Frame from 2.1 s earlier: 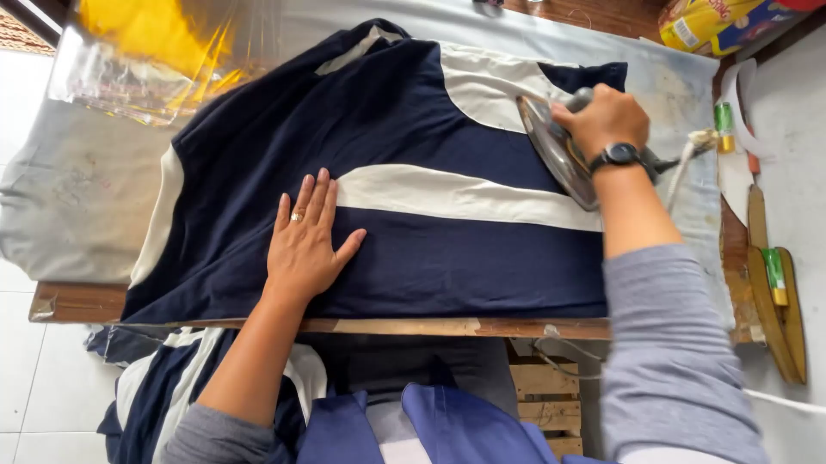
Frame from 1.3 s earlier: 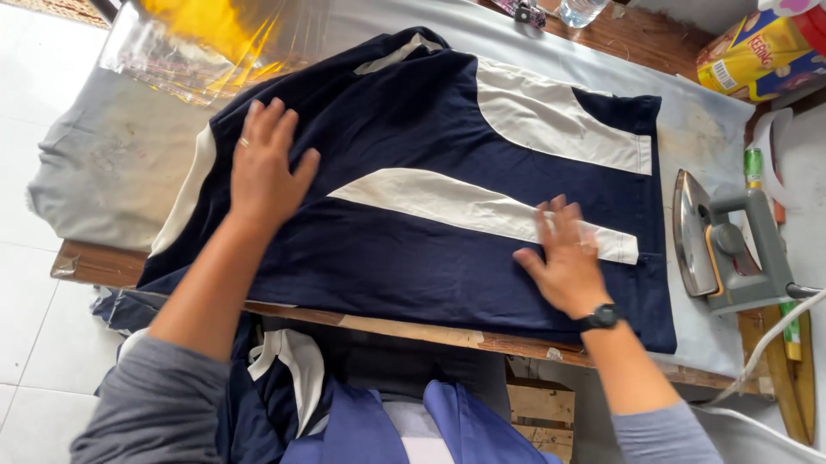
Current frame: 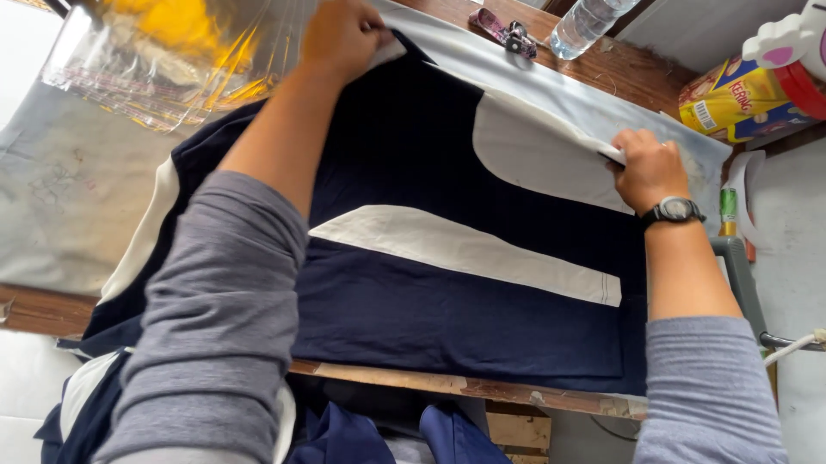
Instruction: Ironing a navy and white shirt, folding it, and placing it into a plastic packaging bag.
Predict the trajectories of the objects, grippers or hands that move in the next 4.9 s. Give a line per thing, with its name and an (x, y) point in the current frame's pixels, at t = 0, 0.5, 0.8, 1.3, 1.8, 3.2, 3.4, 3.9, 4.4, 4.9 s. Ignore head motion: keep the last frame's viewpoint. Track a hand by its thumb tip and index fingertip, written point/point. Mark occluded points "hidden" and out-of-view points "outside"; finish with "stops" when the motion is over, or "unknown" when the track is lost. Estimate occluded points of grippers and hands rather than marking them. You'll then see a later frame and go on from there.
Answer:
navy and white shirt: (419, 232) (396, 268) (389, 274) (394, 275) (383, 319) (386, 305) (386, 295) (388, 293) (383, 279) (386, 280)
left hand: (388, 39)/(385, 32) (283, 224)/(288, 210) (384, 221)/(360, 184) (454, 107)/(463, 104) outside (142, 187)/(124, 230) (192, 230)/(160, 226) (137, 147)/(125, 149) (128, 144)/(110, 154) (145, 142)/(114, 147)
right hand: (614, 161)/(617, 151) (624, 312)/(596, 293) (610, 311)/(599, 297) (610, 311)/(598, 291) (610, 317)/(600, 289) (629, 340)/(618, 310) (626, 336)/(619, 307) (642, 350)/(631, 333) (634, 249)/(648, 242) (646, 248)/(651, 239)

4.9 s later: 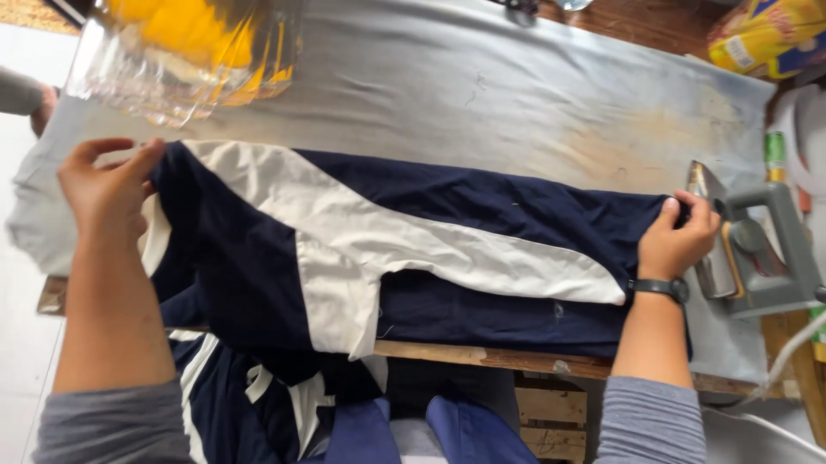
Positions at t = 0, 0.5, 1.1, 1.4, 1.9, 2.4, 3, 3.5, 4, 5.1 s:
grey electric iron: (749, 245) (749, 245) (749, 245) (749, 245) (749, 245) (749, 245) (749, 245) (749, 245) (749, 245) (676, 203)
left hand: (159, 135)/(132, 143) (163, 141)/(161, 139) (167, 133)/(158, 130) (176, 147)/(167, 136) (173, 153)/(157, 130) (174, 169)/(159, 136) (178, 172)/(154, 139) (184, 174)/(159, 136) (176, 158)/(159, 135) (173, 166)/(151, 143)
right hand: (674, 203)/(678, 193) (662, 203)/(668, 188) (665, 195)/(675, 183) (674, 259)/(687, 259) (670, 260)/(696, 259) (592, 218)/(620, 191) (523, 163)/(527, 170) (730, 399)/(732, 398) (689, 344)/(696, 327) (688, 173)/(734, 175)

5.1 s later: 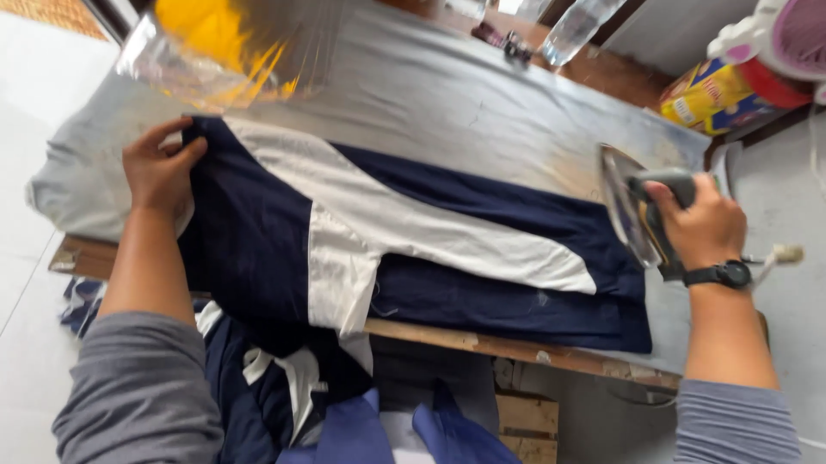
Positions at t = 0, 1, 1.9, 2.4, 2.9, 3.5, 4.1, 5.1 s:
grey electric iron: (643, 209) (351, 174) (647, 264) (691, 252) stops
left hand: (207, 143)/(190, 120) (212, 149)/(181, 115) (201, 146)/(177, 114) (206, 146)/(181, 114) (183, 156)/(188, 120) (218, 149)/(221, 133) (221, 141)/(214, 132) (254, 120)/(247, 120)
right hand: (651, 186)/(685, 192) (312, 162)/(352, 147) (643, 227)/(688, 255) (521, 243)/(543, 209) (338, 380)/(326, 358) (350, 430)/(322, 437) (505, 313)/(526, 289) (622, 260)/(636, 258)

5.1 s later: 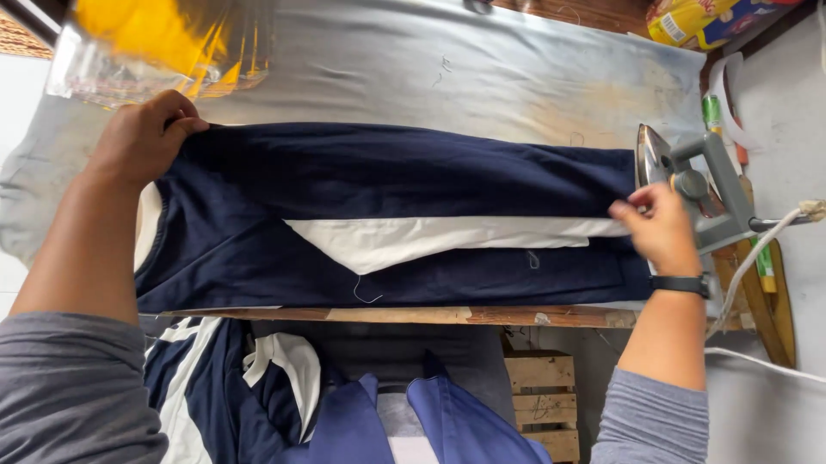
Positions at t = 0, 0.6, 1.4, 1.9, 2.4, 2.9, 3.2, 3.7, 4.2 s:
navy and white shirt: (387, 217) (379, 219) (371, 211) (371, 209) (370, 210) (374, 210) (366, 212) stops
left hand: (198, 124)/(192, 124) (173, 133)/(182, 127) (332, 176)/(326, 134) (402, 254)/(404, 249) (386, 264)/(391, 266) (369, 183)/(349, 145) (381, 191)/(351, 141) (384, 210)/(347, 146) (381, 210)/(345, 148)
right hand: (614, 208)/(630, 203) (601, 175)/(611, 175) (603, 191)/(616, 162) (596, 176)/(603, 175) (604, 169)/(609, 171) (591, 212)/(590, 160) (598, 215)/(593, 160) (555, 204)/(579, 172) (598, 255)/(593, 264)

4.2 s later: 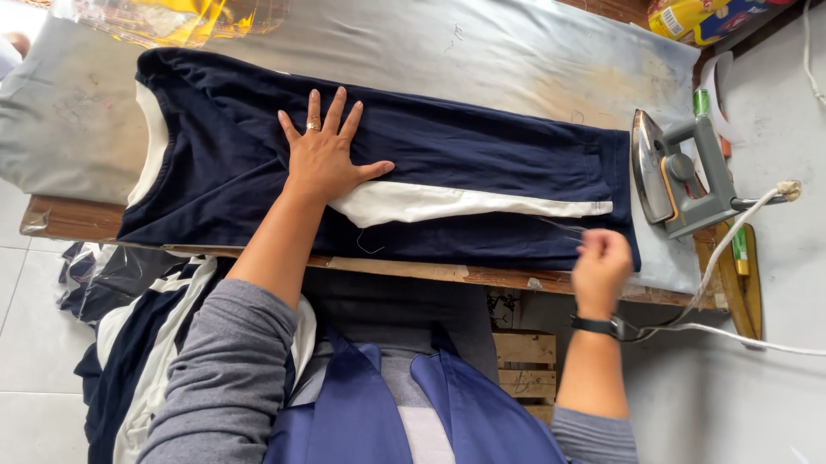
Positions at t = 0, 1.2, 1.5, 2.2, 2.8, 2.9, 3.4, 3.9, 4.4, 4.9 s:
grey electric iron: (679, 170) (679, 170) (679, 170) (679, 170) (679, 170) (679, 170) (679, 170) (679, 170) (679, 170) (504, 153)
left hand: (391, 169)/(359, 105) (376, 249)/(373, 250) (396, 279)/(392, 280) (372, 256)/(376, 259) (489, 343)/(473, 346) (453, 355)/(497, 354) (399, 211)/(402, 213) (388, 217)/(402, 216) (357, 212)/(382, 205) (370, 224)/(374, 222)
right hand: (593, 232)/(587, 240) (612, 280)/(611, 285) (621, 408)/(672, 387) (610, 277)/(613, 284) (476, 335)/(472, 333) (480, 340)/(477, 329) (637, 279)/(624, 277) (599, 203)/(609, 189) (658, 102)/(705, 88) (479, 163)/(518, 133)

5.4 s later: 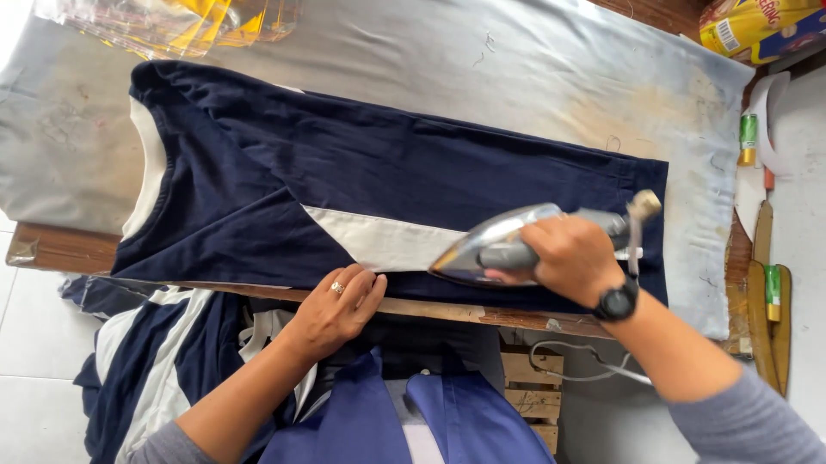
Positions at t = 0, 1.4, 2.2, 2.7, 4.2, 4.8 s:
grey electric iron: (516, 247) (331, 118) (412, 169) (389, 224) (724, 217) (746, 233)
navy and white shirt: (381, 196) (407, 211) (415, 209) (418, 189) (407, 201) (405, 200)
left hand: (369, 283)/(381, 279) (174, 75)/(131, 50) (170, 73)/(180, 62) (197, 77)/(194, 66) (392, 164)/(350, 107) (471, 308)/(476, 243)
right hand: (492, 273)/(530, 245) (283, 111)/(346, 94) (384, 173)/(434, 154) (357, 253)/(393, 207) (725, 182)/(798, 188) (632, 234)/(671, 240)

